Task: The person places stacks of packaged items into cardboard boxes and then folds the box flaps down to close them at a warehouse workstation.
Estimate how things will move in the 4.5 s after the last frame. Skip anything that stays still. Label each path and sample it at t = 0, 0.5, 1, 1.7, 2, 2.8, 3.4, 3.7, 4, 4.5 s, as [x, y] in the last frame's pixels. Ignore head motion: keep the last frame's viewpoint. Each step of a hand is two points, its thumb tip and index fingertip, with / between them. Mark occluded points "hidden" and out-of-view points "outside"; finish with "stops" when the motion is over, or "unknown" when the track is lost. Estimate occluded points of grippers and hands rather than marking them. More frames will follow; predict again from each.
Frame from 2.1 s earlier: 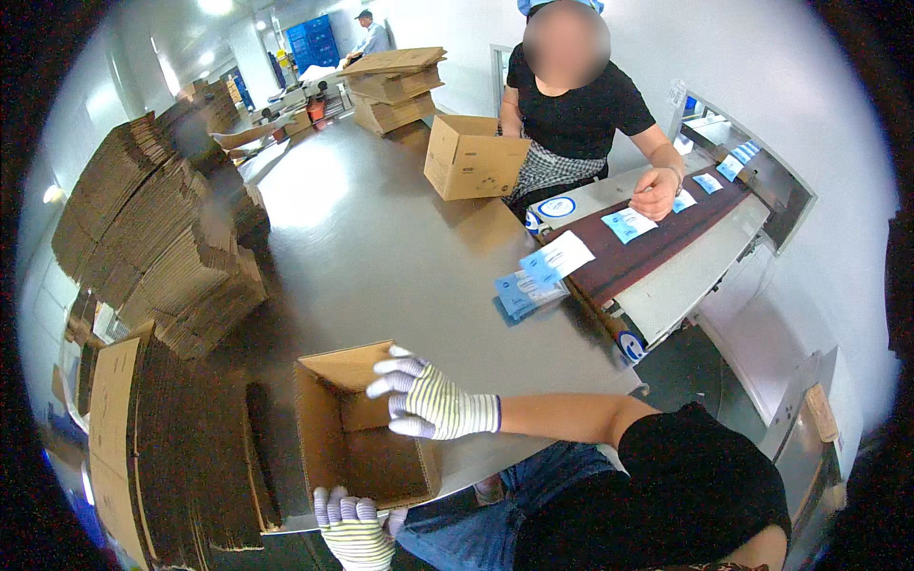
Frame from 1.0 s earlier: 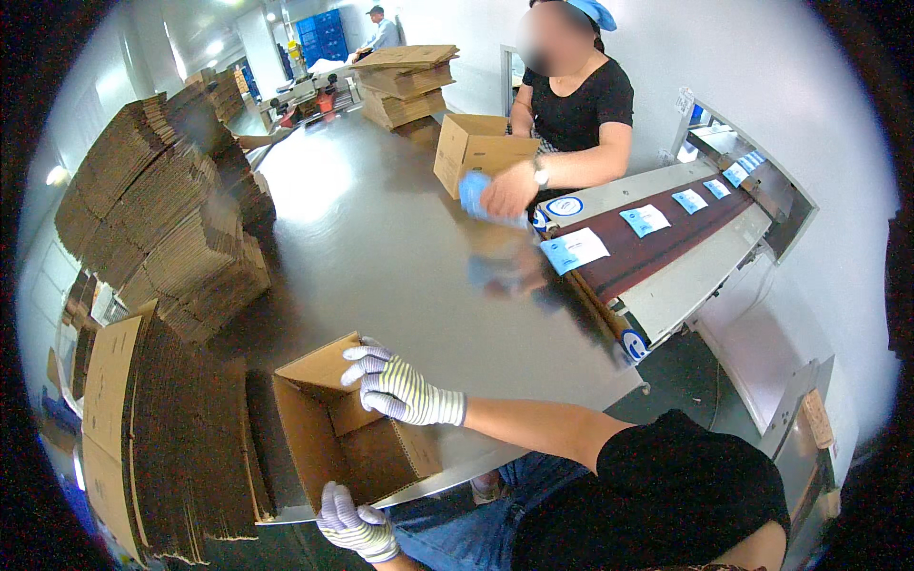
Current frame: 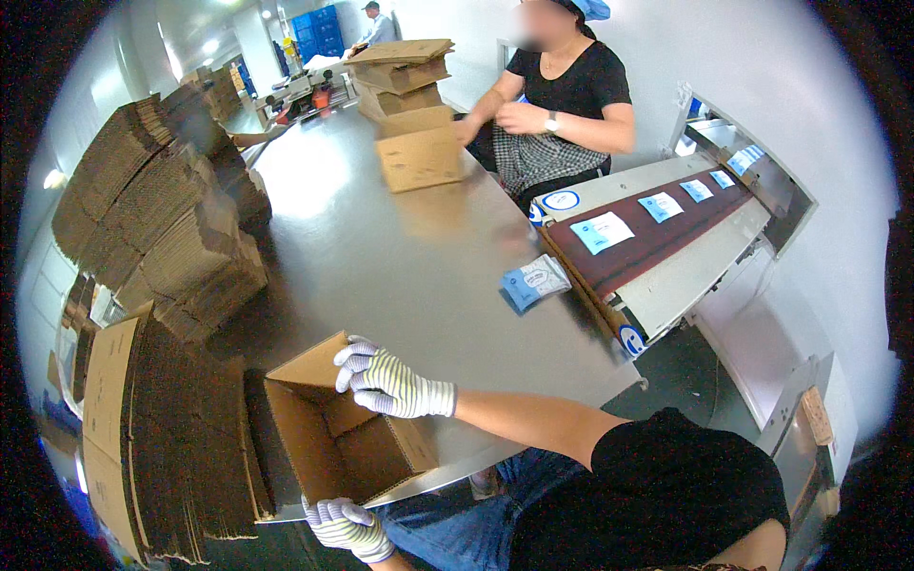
brown cardboard box: [350, 423] [347, 425] [344, 420] [337, 422] [338, 418] [367, 420] [420, 428] [434, 426] [446, 420] [440, 428]
stack of blue and white packets: [536, 283] [536, 283] [536, 283] [522, 287] [512, 368] [411, 458] [576, 415] [620, 405] [636, 387] [616, 393]
left hand: [337, 502]/[345, 506] [351, 497]/[345, 504] [395, 482]/[364, 501] [390, 480]/[362, 502] [396, 476]/[368, 499] [462, 508]/[451, 523] [519, 510]/[508, 532] [542, 496]/[521, 531] [540, 492]/[524, 529] [531, 487]/[518, 520]
right hand: [356, 399]/[356, 397] [354, 404]/[348, 394] [472, 351]/[472, 337] [527, 288]/[523, 269] [533, 388]/[504, 351] [411, 476]/[380, 459] [561, 411]/[539, 343] [569, 321]/[552, 285] [582, 223]/[581, 212] [584, 235]/[567, 226]

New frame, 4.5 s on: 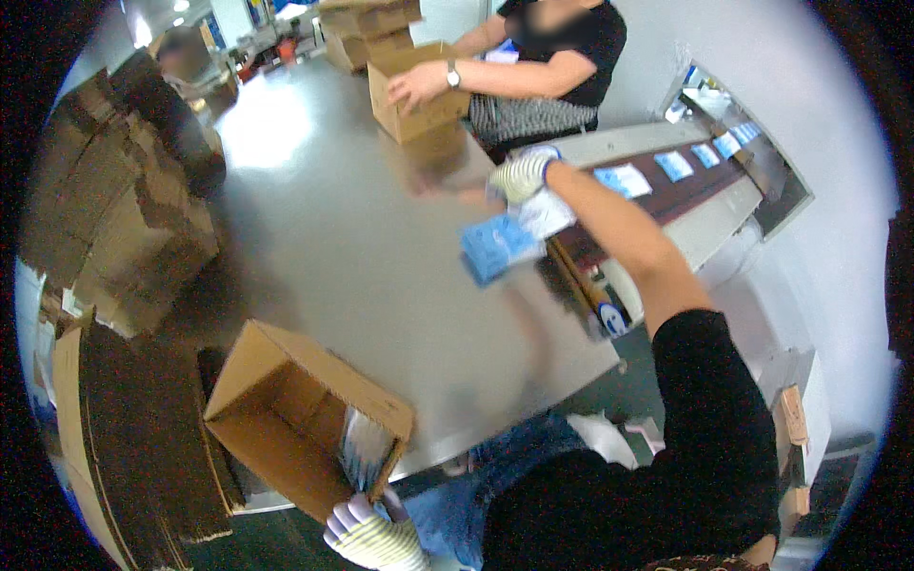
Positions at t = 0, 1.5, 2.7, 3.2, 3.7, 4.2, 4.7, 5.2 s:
brown cardboard box: [308, 420] [349, 446] [352, 428] [348, 428] [336, 444] [330, 491] stops
stack of blue and white packets: [364, 450] [414, 472] [419, 458] [417, 458] [404, 470] hidden hidden hidden
stack of blue and white packets: [503, 243] [365, 376] [346, 422] [347, 420] [368, 395] hidden hidden hidden
stack of blue and white packets: hidden hidden [530, 235] [529, 234] [522, 360] [291, 440] [303, 425] [325, 423]
left hand: [384, 480]/[371, 505] [454, 505]/[436, 511] [430, 500]/[409, 506] [429, 498]/[407, 504] [443, 496]/[422, 499] [455, 508]/[435, 511] [448, 496]/[430, 505] [447, 500]/[427, 506]
right hand: [510, 213]/[496, 201] [411, 318]/[361, 241] [561, 181]/[557, 170] [540, 217]/[531, 198] [545, 370]/[522, 334] [321, 415]/[268, 390] [350, 436]/[281, 427] [334, 403]/[335, 394]

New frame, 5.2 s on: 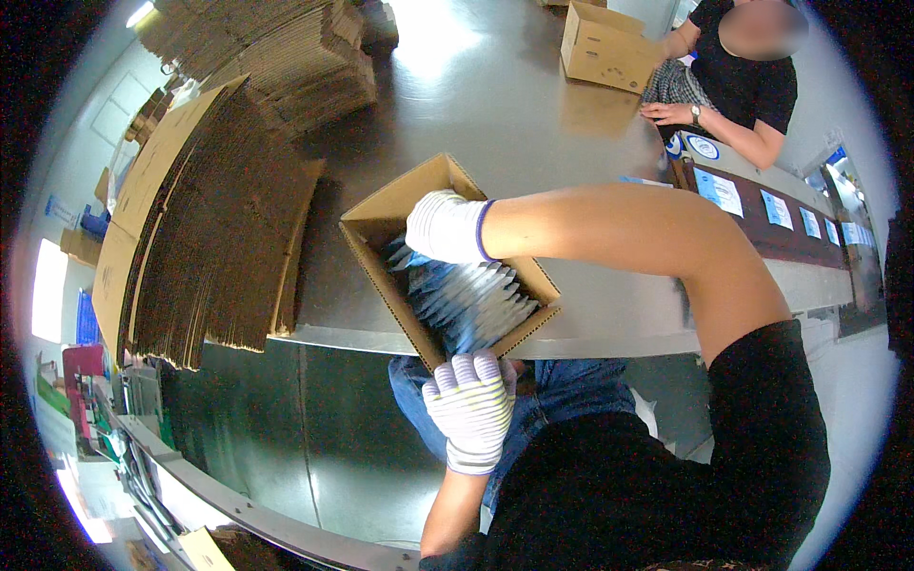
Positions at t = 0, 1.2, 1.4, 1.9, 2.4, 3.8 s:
brown cardboard box: [448, 263] [428, 266] [429, 266] [439, 257] [473, 87] outside
brown cardboard box: hidden hidden hidden hidden [145, 181] [698, 217]
stack of blue and white packets: [421, 260] [424, 270] [423, 260] [423, 238] hidden hidden
left hand: [499, 361]/[484, 355] [501, 360]/[491, 362] [500, 359]/[491, 360] [496, 369]/[478, 363] [432, 330]/[417, 297] outside/[341, 559]
right hand: [439, 246]/[442, 240] [436, 266]/[418, 255] [444, 251]/[437, 231] [448, 326]/[472, 298] [485, 117]/[479, 88] [627, 138]/[630, 100]

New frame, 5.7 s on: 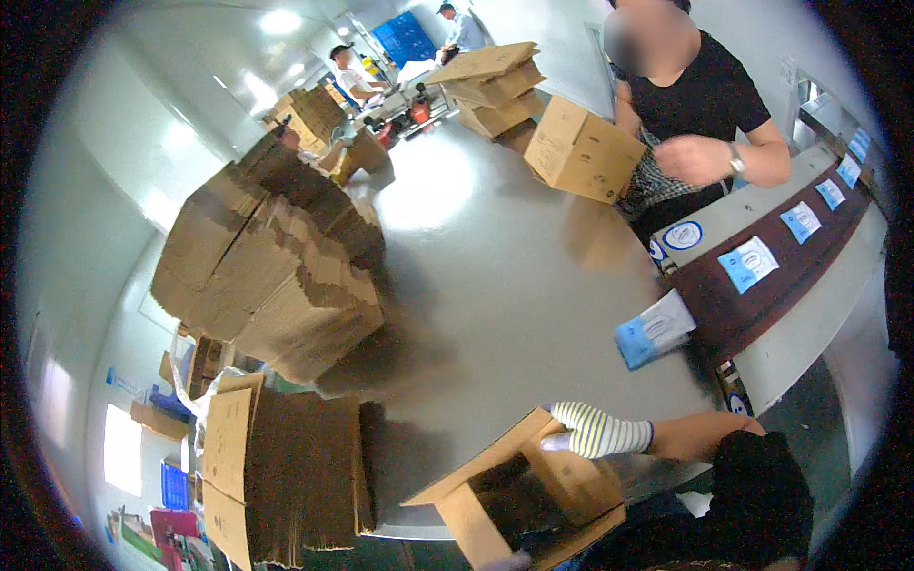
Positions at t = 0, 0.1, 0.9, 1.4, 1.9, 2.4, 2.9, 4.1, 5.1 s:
brown cardboard box: [521, 497] [522, 490] [474, 529] outside [443, 551] [468, 550] [458, 535] [467, 515] [431, 534]
stack of blue and white packets: hidden hidden hidden hidden [653, 351] [653, 351] [653, 351] [653, 351] [550, 488]
left hand: [500, 570]/[513, 549] [500, 564]/[504, 542] [472, 526]/[466, 519] [424, 562]/[421, 538] [461, 542]/[441, 526] [501, 566]/[483, 556] [515, 557]/[491, 549] [516, 547]/[499, 553] [537, 553]/[520, 549]
right hand: [541, 449]/[542, 421] [541, 450]/[538, 417] [550, 433]/[542, 412] outside/[459, 512] [486, 534]/[490, 498] [513, 483]/[516, 468] [488, 456]/[473, 426] [604, 339]/[597, 314] [540, 524]/[515, 483]

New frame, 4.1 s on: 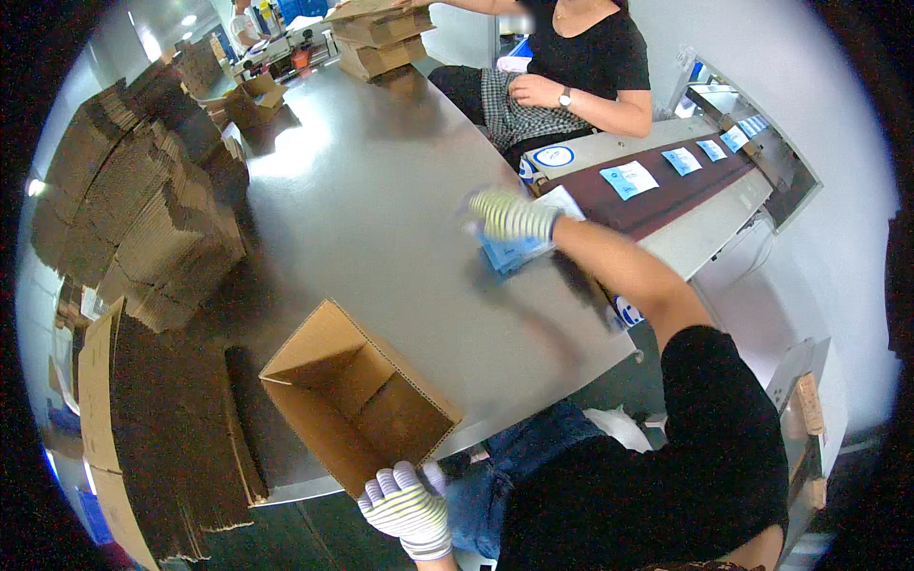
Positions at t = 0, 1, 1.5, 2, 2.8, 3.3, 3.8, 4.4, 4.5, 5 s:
brown cardboard box: [360, 400] [312, 431] [345, 441] [351, 421] [399, 415] [390, 422] [317, 469] outside outside [425, 556]
stack of blue and white packets: [517, 246] [449, 346] [419, 448] [407, 427] [427, 439] [432, 435] [425, 448] [431, 514] [435, 491] [442, 484]
stack of blue and white packets: hidden hidden [523, 240] [523, 240] [523, 240] [535, 257] [527, 287] [364, 489] [374, 458] [386, 454]
left hand: [422, 460]/[406, 470] [449, 462]/[428, 460] [476, 484]/[463, 477] [432, 456]/[417, 459] [466, 472]/[451, 477] [475, 468]/[459, 473] [487, 499]/[468, 486] [510, 550]/[491, 545] [511, 543]/[494, 536] [493, 517]/[474, 517]
right hand: [472, 237]/[464, 216] [448, 398]/[407, 354] [443, 466]/[402, 459] [483, 416]/[448, 392] [534, 196]/[529, 181] [535, 258]/[537, 245] [536, 372]/[486, 311] [390, 554]/[264, 503] [413, 417]/[302, 316] [591, 227]/[574, 201]

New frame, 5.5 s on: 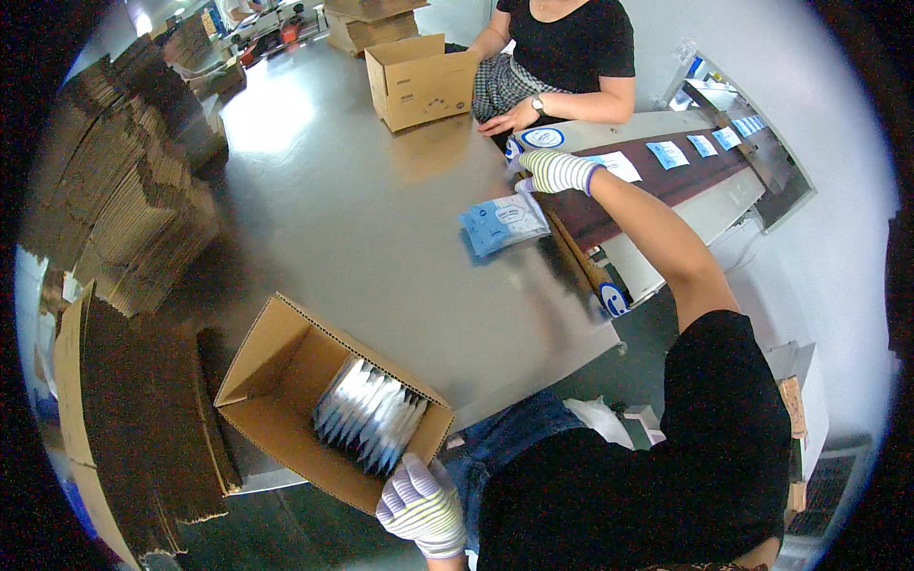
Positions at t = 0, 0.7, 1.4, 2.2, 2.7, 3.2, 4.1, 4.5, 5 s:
brown cardboard box: [333, 403] [307, 409] [292, 426] [267, 456] [273, 362] [254, 49] stops
flattened brown cardboard box: hidden hidden hidden hidden [87, 438] [87, 438] hidden [335, 421] [335, 411]
stack of blue and white packets: [503, 224] [507, 229] [473, 319] [303, 408] [329, 317] hidden hidden hidden hidden
left hand: [423, 463]/[408, 458] [426, 470]/[406, 466] [437, 470]/[419, 462] [430, 472]/[409, 465] [370, 489]/[340, 479] [214, 550]/[186, 542] unknown
right hand: [520, 189]/[523, 175] [514, 212]/[511, 202] [475, 341]/[457, 310] [351, 434]/[295, 378] [368, 395]/[352, 385] [354, 396]/[327, 373] [360, 408]/[351, 386] [400, 214]/[367, 182] [364, 297]/[352, 265]

